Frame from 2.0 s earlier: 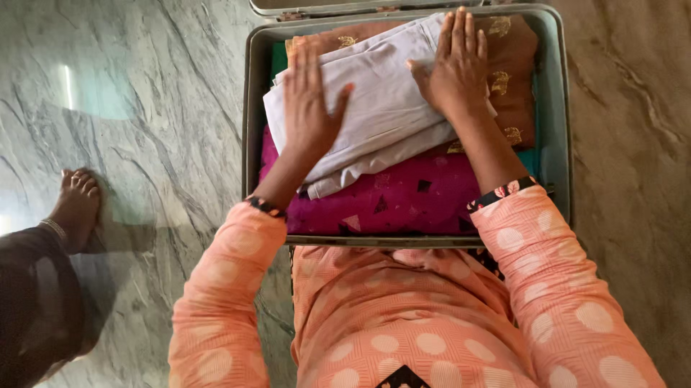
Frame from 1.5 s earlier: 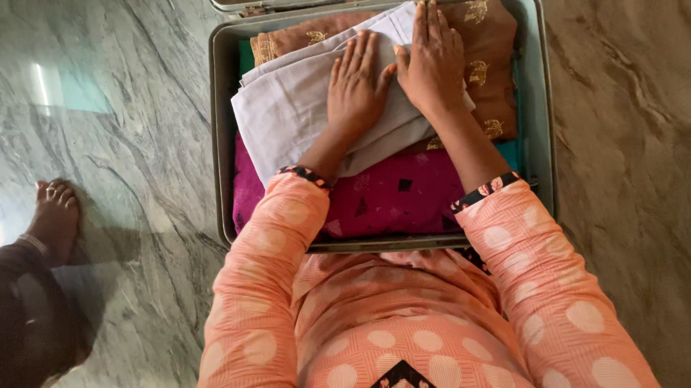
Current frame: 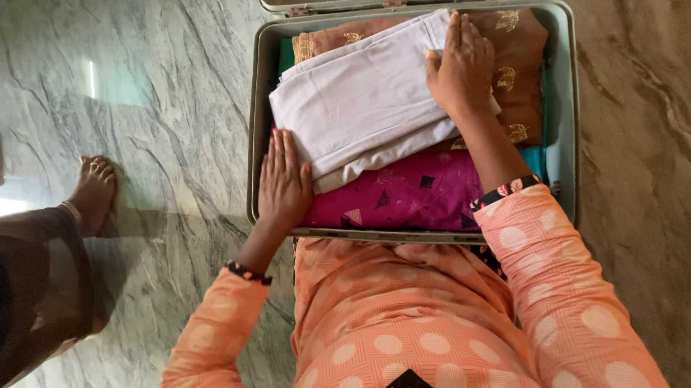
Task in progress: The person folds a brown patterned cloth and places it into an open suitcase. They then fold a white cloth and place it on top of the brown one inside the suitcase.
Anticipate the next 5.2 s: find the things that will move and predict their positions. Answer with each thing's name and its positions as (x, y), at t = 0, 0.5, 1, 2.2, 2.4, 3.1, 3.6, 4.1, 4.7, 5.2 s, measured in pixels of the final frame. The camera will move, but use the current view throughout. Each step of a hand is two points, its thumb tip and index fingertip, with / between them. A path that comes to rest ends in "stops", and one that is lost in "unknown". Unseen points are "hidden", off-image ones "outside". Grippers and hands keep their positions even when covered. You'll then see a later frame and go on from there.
left hand: (306, 160)/(283, 129) (374, 160)/(337, 117) (335, 72)/(285, 50) (343, 80)/(305, 48) (344, 86)/(304, 52) (320, 83)/(276, 55) (365, 96)/(336, 59) (340, 92)/(303, 63) (367, 107)/(341, 66) (350, 101)/(313, 69)
right hand: (433, 53)/(461, 15) (432, 53)/(460, 14) (431, 54)/(461, 13) (344, 108)/(359, 59) (374, 77)/(398, 29) (441, 43)/outside (366, 114)/(363, 65) (398, 75)/(428, 27) (359, 121)/(356, 67) (384, 87)/(406, 38)

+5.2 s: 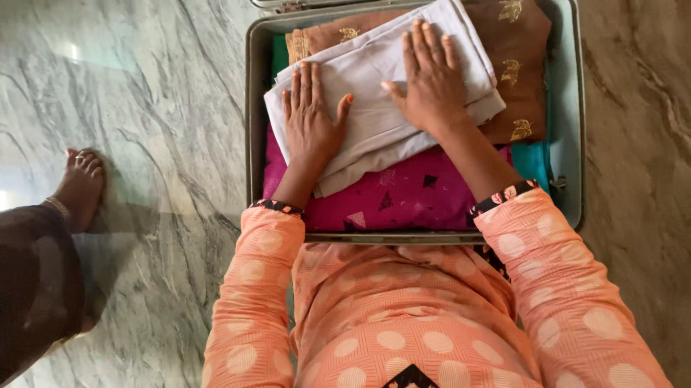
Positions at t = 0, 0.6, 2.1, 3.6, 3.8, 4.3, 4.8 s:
folded white cloth: (382, 95) (382, 95) (379, 97) (301, 63) (359, 77) (357, 84) (349, 88)
left hand: (349, 98)/(311, 64) (366, 105)/(340, 63) (287, 92)/(252, 52) (275, 93)/(255, 85) (240, 82)/(241, 79) (258, 106)/(235, 70) (241, 112)/(224, 79)
right hand: (385, 82)/(407, 30) (353, 128)/(349, 80) (450, 42)/outside (455, 43)/(471, 18) (457, 49)/(464, 31) (449, 56)/(443, 34) (436, 63)/(437, 41)

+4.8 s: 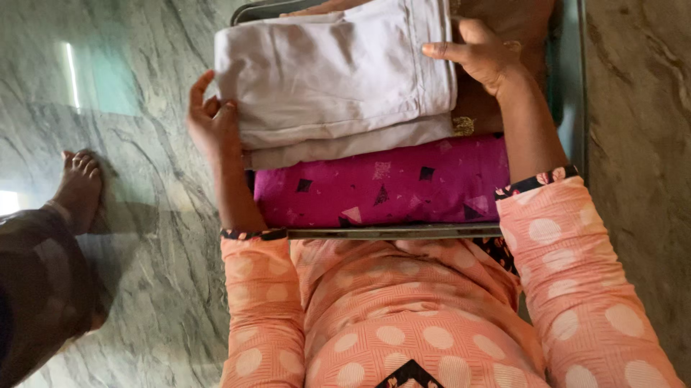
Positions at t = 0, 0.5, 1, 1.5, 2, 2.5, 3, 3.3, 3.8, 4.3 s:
folded white cloth: (337, 80) (334, 79) (338, 83) (344, 81) (329, 92) stops
left hand: (226, 108)/(206, 73) (261, 82)/(219, 54) (294, 90)/(250, 57) (296, 85)/(253, 51) (354, 80)/(313, 28) (329, 85)/(277, 48) (307, 101)/(259, 67) (351, 40)/(317, 4) (337, 55)/(290, 13) (304, 55)/(259, 24)
right hand: (426, 51)/(427, 26) (421, 39)/(433, 38) (448, 33)/(448, 11) (447, 36)/(468, 19) (367, 84)/(393, 19) (373, 83)/(412, 23) (414, 44)/outside (362, 74)/(357, 15) (347, 87)/(362, 21) (403, 47)/outside

